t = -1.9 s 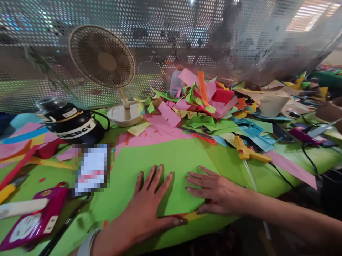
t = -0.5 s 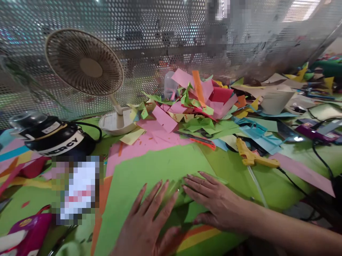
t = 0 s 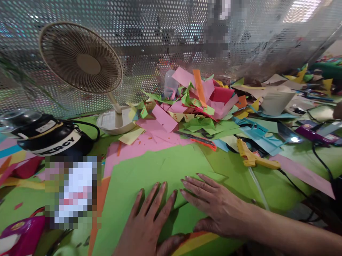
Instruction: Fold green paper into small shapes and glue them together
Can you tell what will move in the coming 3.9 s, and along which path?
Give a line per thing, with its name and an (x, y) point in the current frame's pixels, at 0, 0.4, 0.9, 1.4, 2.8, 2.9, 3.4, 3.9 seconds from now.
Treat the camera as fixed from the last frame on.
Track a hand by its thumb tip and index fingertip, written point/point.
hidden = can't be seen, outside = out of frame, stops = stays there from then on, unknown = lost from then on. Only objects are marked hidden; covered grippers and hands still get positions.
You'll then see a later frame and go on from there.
left hand: (178, 238)/(176, 194) (175, 238)/(174, 196) (174, 238)/(174, 197) (171, 239)/(175, 197) outside/(174, 196) outside/(175, 197) unknown
right hand: (195, 232)/(180, 194) (197, 232)/(180, 192) (200, 231)/(184, 194) (206, 232)/(189, 194) (210, 229)/(194, 185) (213, 225)/(198, 181) (214, 226)/(204, 181) outside/(188, 193)

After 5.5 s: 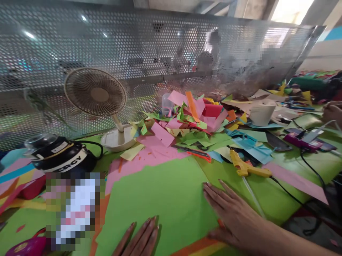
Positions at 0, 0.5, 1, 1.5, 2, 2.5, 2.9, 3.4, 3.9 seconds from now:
green paper sheet: (163, 205) (164, 199) (166, 201) (166, 189) (164, 153) (162, 196) (173, 197) (169, 189) (169, 198)
right hand: (209, 234)/(200, 192) (191, 199)/(189, 177) (190, 184)/(190, 172) (191, 186)/(190, 174) (198, 170)/(197, 165) (196, 154)/(191, 156) (197, 166)/(184, 165) (192, 190)/(184, 174) (182, 153)/(184, 157)

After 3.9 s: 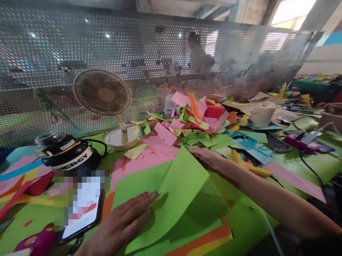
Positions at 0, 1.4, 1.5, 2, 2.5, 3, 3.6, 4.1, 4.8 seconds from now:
green paper sheet: (174, 196) (184, 208) (183, 208) (183, 210) (182, 210) (181, 211) (180, 212) (182, 212) (185, 222)
left hand: (137, 217)/(154, 204) (184, 190)/(177, 179) (184, 190)/(178, 182) (183, 195)/(179, 192) (182, 197)/(178, 195) (181, 196)/(178, 194) (182, 200)/(177, 199) (183, 199)/(177, 198) (190, 173)/(182, 185)
right hand: (186, 152)/(187, 157) (184, 162)/(182, 162) (184, 159)/(183, 162) (185, 154)/(195, 161) (188, 152)/(197, 163) (187, 152)/(193, 163) (185, 155)/(192, 166) (196, 141)/(192, 148) (186, 156)/(190, 162)

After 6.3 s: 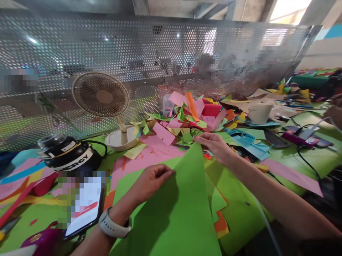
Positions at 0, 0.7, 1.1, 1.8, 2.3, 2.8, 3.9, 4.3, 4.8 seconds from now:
green paper sheet: (179, 203) (178, 208) (179, 202) (187, 196) (187, 192) (188, 191) (172, 195) (173, 197) (171, 188)
left hand: (175, 173)/(173, 178) (174, 180)/(172, 189) (173, 181)/(169, 188) (161, 188)/(155, 196) (151, 191)/(149, 198) (167, 180)/(166, 171) (160, 182)/(155, 185) (161, 183)/(156, 186) outside/(159, 202)
right hand: (194, 137)/(195, 140) (191, 160)/(188, 161) (198, 142)/(196, 144) (202, 148)/(204, 150) (204, 146)/(207, 147) (200, 144)/(201, 147) (207, 178)/(189, 170) (209, 188)/(187, 191) (208, 191)/(188, 187)

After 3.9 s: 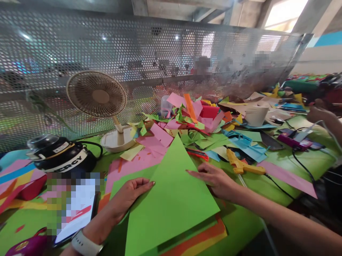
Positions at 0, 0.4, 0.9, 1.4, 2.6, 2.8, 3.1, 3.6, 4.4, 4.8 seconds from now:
green paper sheet: (170, 198) (170, 200) (169, 190) (164, 181) (170, 178) stops
left hand: (158, 184)/(153, 188) (159, 185)/(153, 188) outside/(156, 205) (149, 198)/(132, 214) (181, 234)/(178, 193) (181, 238)/(178, 193) stops
right hand: (205, 180)/(187, 172) (207, 191)/(185, 194) (206, 193)/(186, 189) (187, 179)/(197, 183) (189, 182)/(199, 179) (189, 180)/(199, 178) (190, 176)/(197, 177) (190, 176)/(195, 175) (183, 230)/(178, 192) (184, 230)/(178, 191)

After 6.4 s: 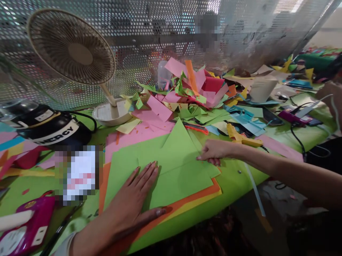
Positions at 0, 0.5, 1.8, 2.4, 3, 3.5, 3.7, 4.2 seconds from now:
green paper sheet: (171, 151) (172, 151) (169, 153) (159, 149) stops
red-orange box cutter: (197, 128) (197, 128) (197, 128) (189, 127) (198, 136) (201, 151) (200, 152) (202, 155)
left hand: (161, 212)/(160, 169) (161, 190)/(158, 168) (150, 158)/(145, 154) (172, 180)/(169, 155) (171, 178)/(165, 153) (172, 178)/(165, 154) stops
right hand: (194, 162)/(210, 162) (184, 164)/(198, 162) (181, 173)/(176, 152) (196, 129)/(191, 127) (208, 137)/(200, 136) (209, 152)/(199, 150) (211, 152)/(198, 151) (217, 154)/(201, 155)

